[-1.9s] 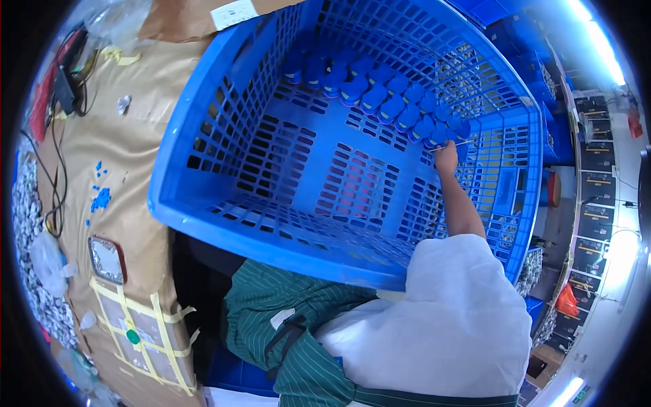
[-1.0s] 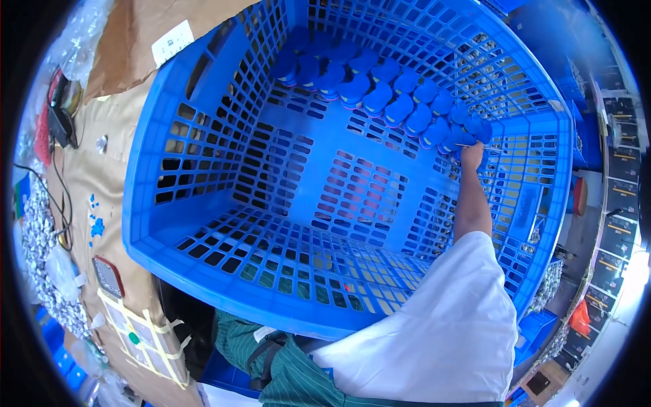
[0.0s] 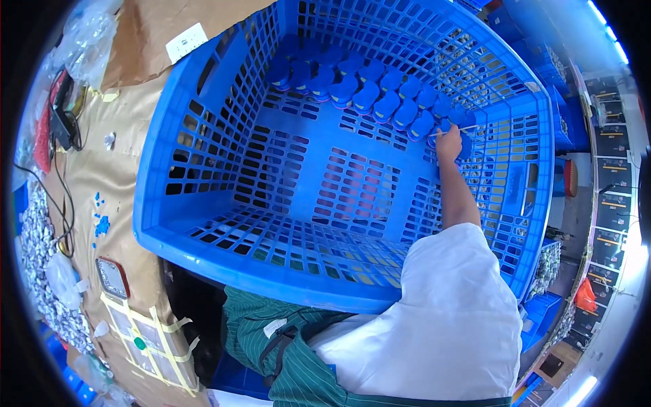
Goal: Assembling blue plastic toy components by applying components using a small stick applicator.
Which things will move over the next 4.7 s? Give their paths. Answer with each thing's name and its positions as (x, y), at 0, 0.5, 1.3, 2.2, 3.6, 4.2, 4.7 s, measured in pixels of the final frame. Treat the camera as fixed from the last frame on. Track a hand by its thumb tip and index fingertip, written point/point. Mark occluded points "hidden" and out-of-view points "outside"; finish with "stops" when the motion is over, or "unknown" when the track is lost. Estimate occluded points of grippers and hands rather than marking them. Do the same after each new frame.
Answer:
thin wooden applicator stick: (453, 130) (455, 133) (407, 133) (118, 280) (110, 245) (165, 336) (166, 341)
blue toy body with pink rim: hidden hidden (361, 141) (194, 359) (199, 357) (196, 357) (204, 360)
left hand: (163, 402)/outside (165, 406)/outside (178, 358)/(159, 350) (211, 370)/(195, 352) (212, 371)/(194, 357) (216, 371)/(190, 359) (228, 368)/(196, 365)
right hand: (437, 132)/(450, 128) (435, 130)/(449, 130) (379, 153)/(386, 123) (120, 290)/(114, 283) (117, 246)/(116, 244) (180, 350)/(175, 347) (183, 353)/(176, 353)

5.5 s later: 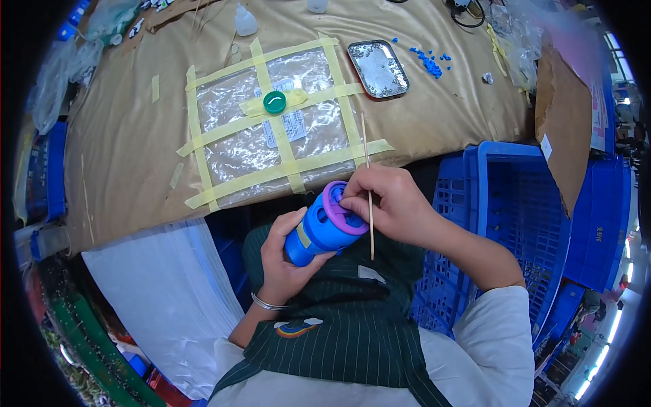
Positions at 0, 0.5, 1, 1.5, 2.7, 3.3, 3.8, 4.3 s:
thin wooden applicator stick: (368, 185) (367, 185) (365, 183) (361, 184) (387, 165) (310, 128) (314, 143) (314, 143)
blue toy body with pink rim: (325, 224) (324, 221) (323, 220) (321, 221) (314, 215) (179, 192) (97, 171) (75, 191)
left hand: (333, 253)/(304, 211) (333, 250)/(302, 209) (332, 251)/(300, 208) (328, 254)/(299, 211) (313, 244)/(289, 210) (168, 220)/(156, 201) (94, 183)/(91, 186) (78, 200)/(68, 197)
right hand: (348, 204)/(354, 198) (349, 202)/(354, 195) (348, 202)/(353, 195) (346, 203)/(350, 195) (366, 168)/(359, 160) (333, 154)/(323, 147) (414, 141)/(402, 133) (493, 270)/(496, 266)

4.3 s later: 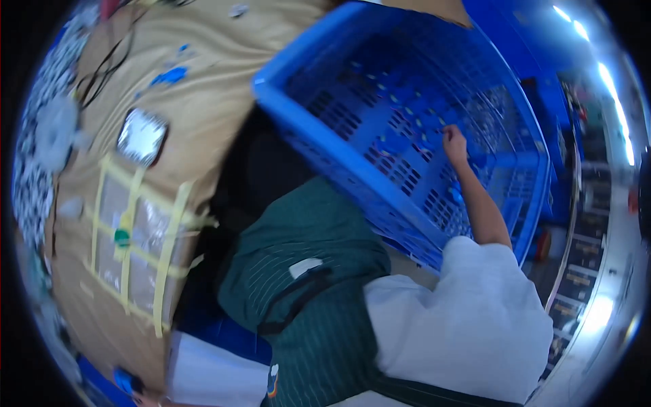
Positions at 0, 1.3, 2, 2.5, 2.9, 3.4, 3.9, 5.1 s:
blue toy body with pink rim: hidden (431, 126) (198, 282) (197, 285) (198, 281) (210, 288) (209, 290) (197, 302)
left hand: (134, 383)/(127, 389) (262, 219)/(249, 199) (212, 307)/(189, 279) (221, 307)/(191, 270) (235, 299)/(197, 271) (252, 298)/(200, 281) (249, 296)/(199, 283) (217, 314)/(200, 304)
right hand: (451, 137)/(451, 131) (424, 140)/(438, 119) (161, 146)/(162, 138) (160, 116)/(158, 111) (196, 254)/(193, 248) (201, 259)/(193, 255) (202, 259)/(198, 254) (201, 230)/(203, 225)

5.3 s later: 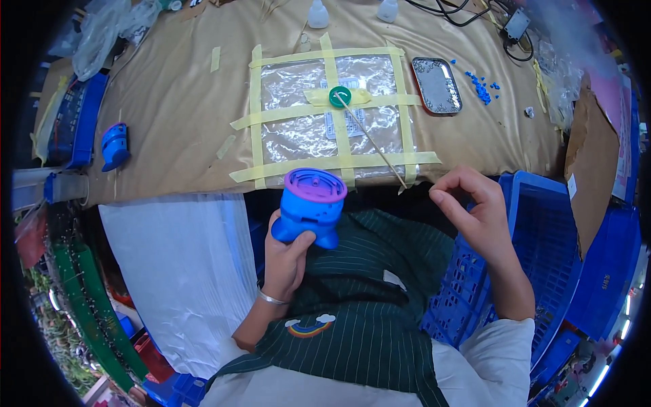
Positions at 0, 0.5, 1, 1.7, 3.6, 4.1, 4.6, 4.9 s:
blue toy body with pink rim: (310, 208) (158, 164) (113, 148) (151, 144) (131, 136) stops
blue toy body with pink rim: hidden hidden hidden (456, 261) (365, 214) (373, 230) (350, 212) (229, 160)
left hand: (312, 234)/(295, 207) (162, 182)/(156, 172) (125, 155)/(117, 143) (128, 108)/(118, 96) (370, 249)/(343, 190) (379, 264)/(360, 205) (354, 245)/(330, 201) (230, 179)/(215, 162)
right hand: (438, 197)/(440, 196) (484, 190)/(486, 194) (540, 243)/(536, 244) (469, 257)/(467, 265) (398, 194)/(401, 187) (400, 211)/(406, 203) (417, 193)/(415, 186) (476, 192)/(475, 189)

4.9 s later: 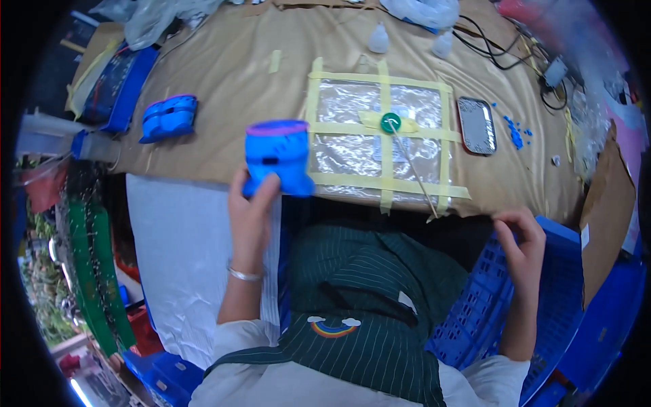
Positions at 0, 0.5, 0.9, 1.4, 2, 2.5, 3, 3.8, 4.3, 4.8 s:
blue toy body with pink rim: (278, 158) (181, 108) (184, 105) (196, 109) (203, 108) (210, 106) stops
blue toy body with pink rim: hidden hidden hidden (480, 325) (531, 292) (408, 246) (394, 294) (387, 241) (411, 236) (408, 244)
left hand: (275, 176)/(260, 157) (184, 129)/(164, 110) (178, 105)/(157, 110) (185, 95)/(157, 89) (443, 236)/(450, 225) (414, 262)/(414, 213) (389, 305)/(405, 271) (379, 259)/(384, 226) (412, 265)/(402, 208) (411, 273)/(406, 215)
right hand: (498, 226)/(498, 224) (540, 280)/(538, 278) (481, 315)/(484, 317) (480, 330)/(486, 327) (519, 302)/(536, 302) (432, 309)/(444, 289) (465, 121)/(465, 118) (451, 110)/(452, 108) (456, 229)/(459, 225) (443, 232)/(448, 227)

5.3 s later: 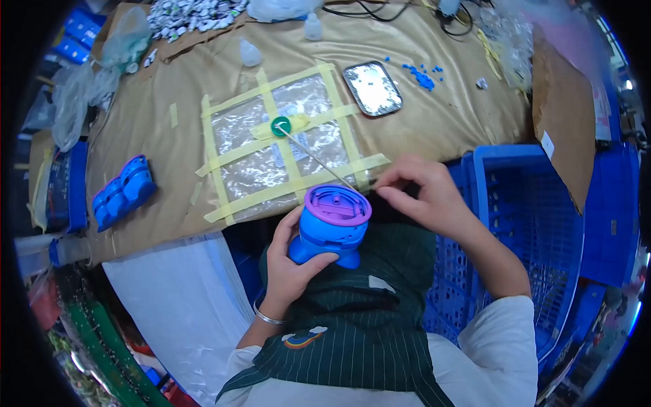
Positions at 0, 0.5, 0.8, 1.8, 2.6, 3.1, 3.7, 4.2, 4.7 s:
blue toy body with pink rim: (333, 226) (172, 160) (145, 165) (165, 161) stops
blue toy body with pink rim: hidden hidden hidden (486, 267) (359, 218) (336, 240) (330, 229) (339, 237) (334, 242)
left hand: (336, 257)/(303, 207) (169, 169)/(154, 173) (153, 160)/(136, 174) (169, 154)/(151, 144) (361, 239)/(341, 177) (325, 257)/(328, 218) (335, 259)/(310, 206) (352, 269)/(323, 214) (348, 271)/(321, 221)
right hand: (386, 194)/(385, 188) (500, 193)/(498, 194) (513, 230)/(509, 230) (486, 271)/(495, 266) (401, 244)/(408, 219) (381, 110)/(382, 107) (367, 146)/(372, 144) (360, 216)/(361, 208) (354, 223)/(358, 216)

